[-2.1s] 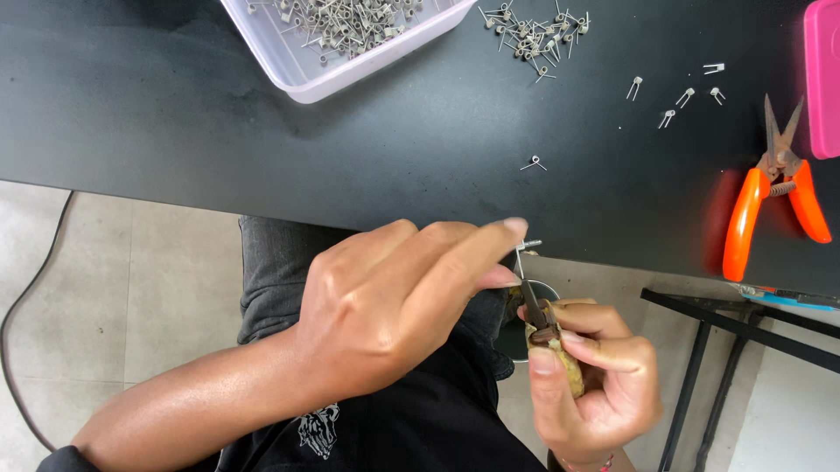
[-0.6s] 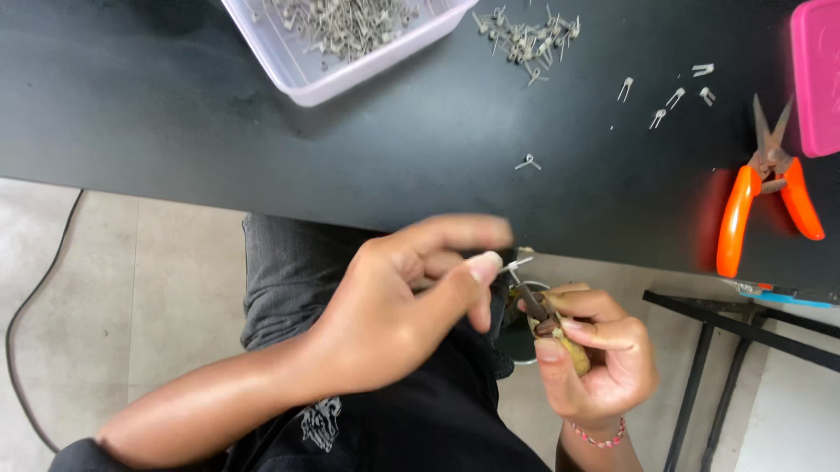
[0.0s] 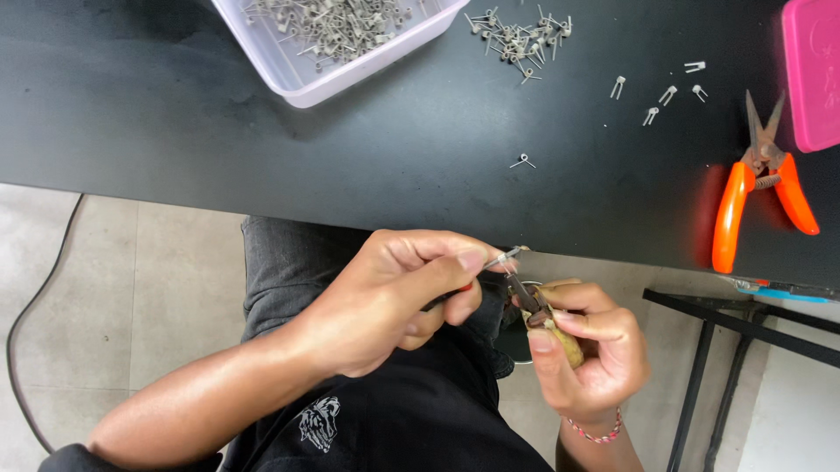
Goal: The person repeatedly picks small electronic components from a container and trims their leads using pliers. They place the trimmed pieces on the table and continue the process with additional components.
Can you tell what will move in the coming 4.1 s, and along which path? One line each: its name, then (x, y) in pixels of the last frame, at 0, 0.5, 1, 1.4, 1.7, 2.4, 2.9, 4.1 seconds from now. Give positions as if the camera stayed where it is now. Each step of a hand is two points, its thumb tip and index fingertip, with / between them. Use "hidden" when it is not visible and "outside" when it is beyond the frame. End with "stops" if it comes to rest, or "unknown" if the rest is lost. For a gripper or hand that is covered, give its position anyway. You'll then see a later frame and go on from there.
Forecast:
pliers with yellowish wrapped handles: (543, 321) (536, 324) (540, 328) (537, 322) (543, 342) (547, 352) (549, 384) (561, 350)
metal rod tool with red and black handle: (467, 285) (498, 255) (459, 269) (508, 253) (517, 267) (504, 291) (520, 389) (471, 310)
small wire coil with two leads: (505, 260) (502, 258) (512, 264) (502, 258) (511, 272) (515, 291) (527, 398) (507, 324)
left hand: (477, 252)/(512, 271) (459, 266)/(499, 251) (501, 275)/(502, 248) (480, 249)/(509, 257) (499, 269)/(494, 263) (486, 305)/(479, 285) (492, 377)/(496, 363) (478, 325)/(500, 293)
right hand: (538, 336)/(567, 329) (532, 341)/(561, 330) (537, 344)/(567, 336) (533, 338)/(562, 329) (545, 359)/(574, 350) (558, 365)/(574, 356) (552, 409)/(537, 371) (576, 374)/(572, 346)

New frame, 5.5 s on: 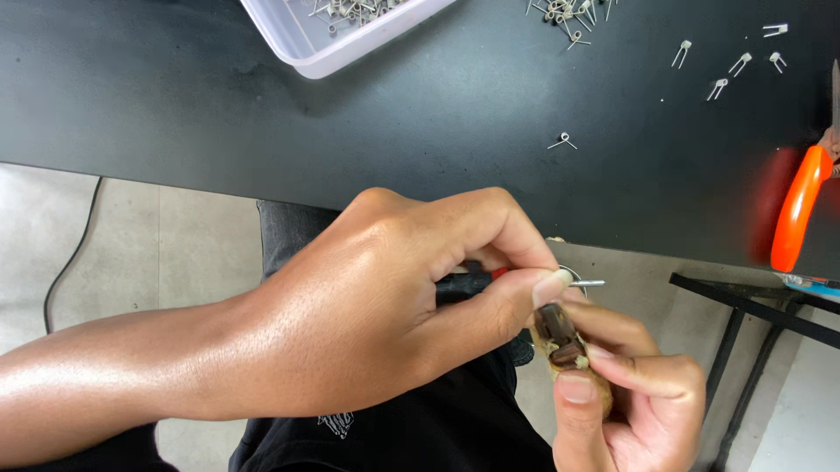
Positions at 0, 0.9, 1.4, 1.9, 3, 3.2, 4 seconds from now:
pliers with yellowish wrapped handles: (567, 355) (579, 358) (641, 392) outside (637, 450) (632, 440) (521, 306)
metal rod tool with red and black handle: (496, 275) (490, 285) (441, 364) (474, 342) (486, 346) (484, 354) (531, 318)
small wire coil with two leads: hidden hidden hidden hidden (555, 406) (555, 414) (659, 383)
left hand: (549, 290)/(542, 293) (555, 297)/(543, 302) (483, 434)/(534, 367) (485, 454)/(481, 383) (535, 419)/(576, 393) (537, 419)/(574, 402) (615, 355)/(628, 351)
right hand: (575, 381)/(604, 371) (593, 388)/(620, 365) (725, 412)/(662, 341) (545, 433)/outside (555, 419)/(595, 416) (547, 414)/(586, 407) (831, 172)/outside

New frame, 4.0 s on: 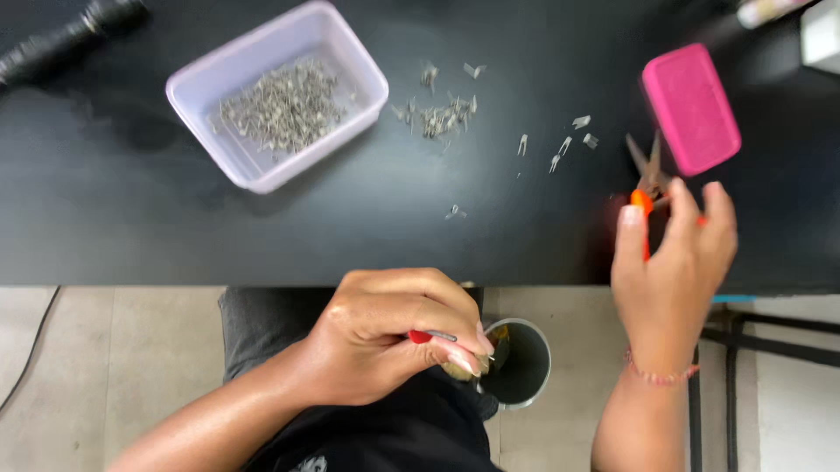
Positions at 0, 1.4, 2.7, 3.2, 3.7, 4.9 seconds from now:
pliers with yellowish wrapped handles: (459, 368) (459, 368) (459, 368) (459, 368) (459, 368) (441, 345)
metal rod tool with red and black handle: (420, 337) (490, 238) (515, 189) (392, 307) (390, 310) (468, 285)
orange-handled snips: (652, 194) (539, 291) (653, 196) stops
small wire coil with two leads: (488, 357) (553, 237) hidden (545, 153) stops
small wire coil with two leads: (455, 211) (455, 211) (455, 211) (455, 211) hidden (469, 294)
left hand: (474, 350)/(485, 347) (535, 226)/(545, 234) (510, 180)/(522, 162) (425, 281)/(441, 256) (419, 293)/(441, 268) (449, 284)/(452, 300)
right hand: (636, 214)/(677, 184) (545, 331)/(565, 266) (633, 201)/(672, 154) (560, 184)/(554, 159) (480, 218)/(472, 222) (435, 353)/(435, 326)

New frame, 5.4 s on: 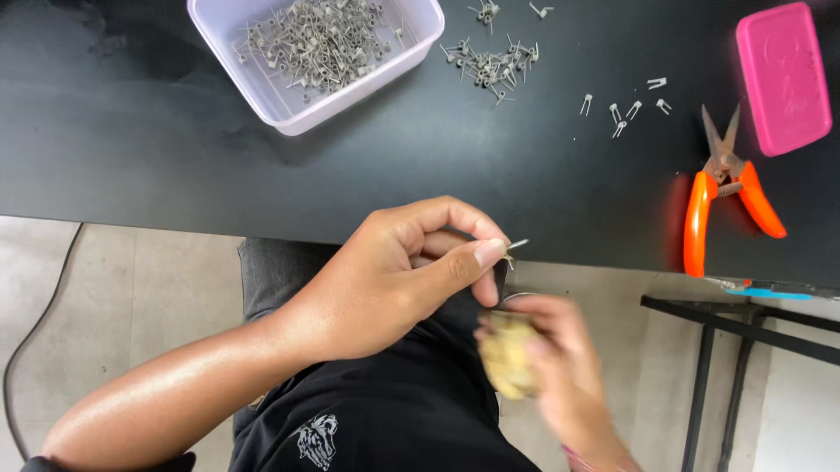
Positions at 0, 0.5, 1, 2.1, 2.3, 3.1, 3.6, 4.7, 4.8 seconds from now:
pliers with yellowish wrapped handles: (507, 351) (536, 319) (530, 322) (518, 320) (518, 314) (520, 316) (528, 323) (531, 330) (531, 330)
metal rod tool with red and black handle: (514, 245) (505, 239) (505, 242) (494, 247) (495, 241) (498, 242) (502, 244) (448, 253) (447, 252)
left hand: (497, 245)/(501, 261) (484, 244)/(489, 251) (486, 246)/(488, 255) (467, 262)/(487, 258) (467, 258)/(485, 254) (467, 251)/(492, 250) (471, 252)/(499, 252) (488, 249)/(491, 228) (487, 249)/(494, 225)
right hand: (526, 338)/(513, 306) (545, 332)/(565, 321) (534, 337)/(558, 328) (529, 341)/(550, 330) (520, 333)/(543, 327) (528, 335)/(547, 325) (525, 337)/(556, 329) (525, 346)/(558, 341) (524, 344)/(558, 343)

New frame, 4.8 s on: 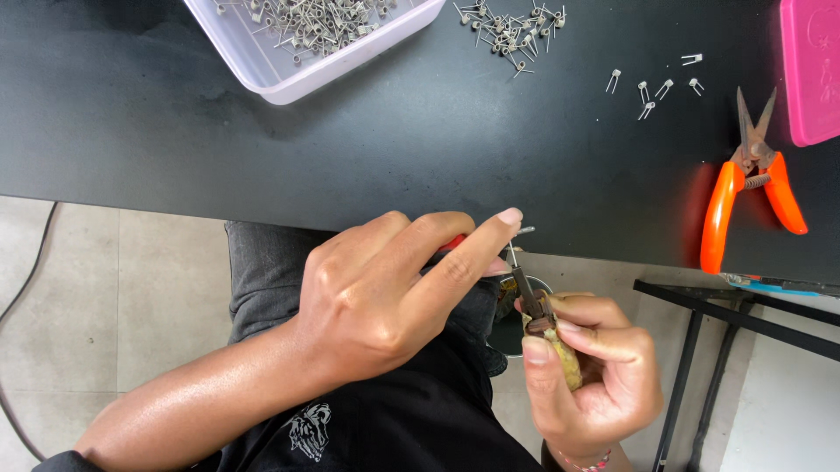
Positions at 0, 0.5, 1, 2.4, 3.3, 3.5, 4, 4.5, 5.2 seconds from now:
pliers with yellowish wrapped handles: (541, 328) (539, 329) (552, 336) (547, 323) (548, 331) (544, 327) (550, 346) (548, 348) (580, 369)
metal rod tool with red and black handle: (454, 243) (502, 236) (529, 275) (528, 256) (469, 268) (475, 283) (529, 273) (527, 271) (543, 401)
small wire coil with two leads: (513, 241) (497, 243) (518, 279) (516, 260) (519, 262) (509, 261) (518, 278) (515, 277) (559, 410)
left hand: (500, 240)/(511, 213) (471, 250)/(491, 228) (513, 286)/(505, 266) (506, 270)/(506, 251) (513, 285)/(516, 243) (483, 247)/(521, 274) (507, 277)/(507, 271) (485, 271)/(501, 278) (520, 395)/(520, 380)
right hand: (531, 342)/(568, 341) (530, 341)/(565, 341) (546, 352)/(581, 340) (544, 339)/(575, 330) (543, 348)/(576, 339) (540, 344)/(569, 334) (548, 364)/(581, 354) (557, 362)/(581, 353) (597, 392)/(601, 363)

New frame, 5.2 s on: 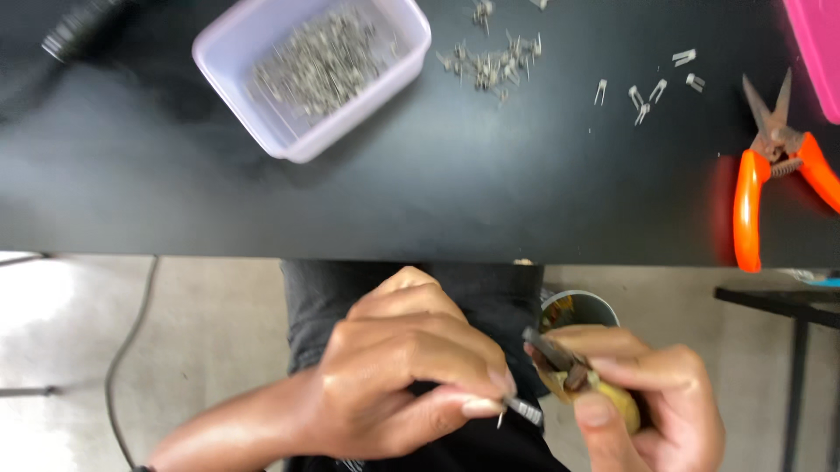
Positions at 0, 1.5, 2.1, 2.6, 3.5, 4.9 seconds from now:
pliers with yellowish wrapped handles: (580, 380) (553, 382) (542, 377) (535, 371) (532, 361) outside
metal rod tool with red and black handle: (513, 404) (437, 336) (397, 332) (424, 307) (414, 299) (428, 399)
small wire coil with two leads: (528, 412) (489, 368) (502, 346) (501, 304) (504, 295) hidden
left hand: (490, 398)/(495, 386) (460, 353)/(475, 359) (462, 346)/(450, 360) (462, 310)/(463, 323) (460, 299)/(471, 301) (450, 468)/(440, 418)
right hand: (593, 401)/(603, 374) (565, 400)/(556, 374) (559, 393)/(568, 375) (542, 396)/(571, 372) (535, 390)/(571, 370) outside

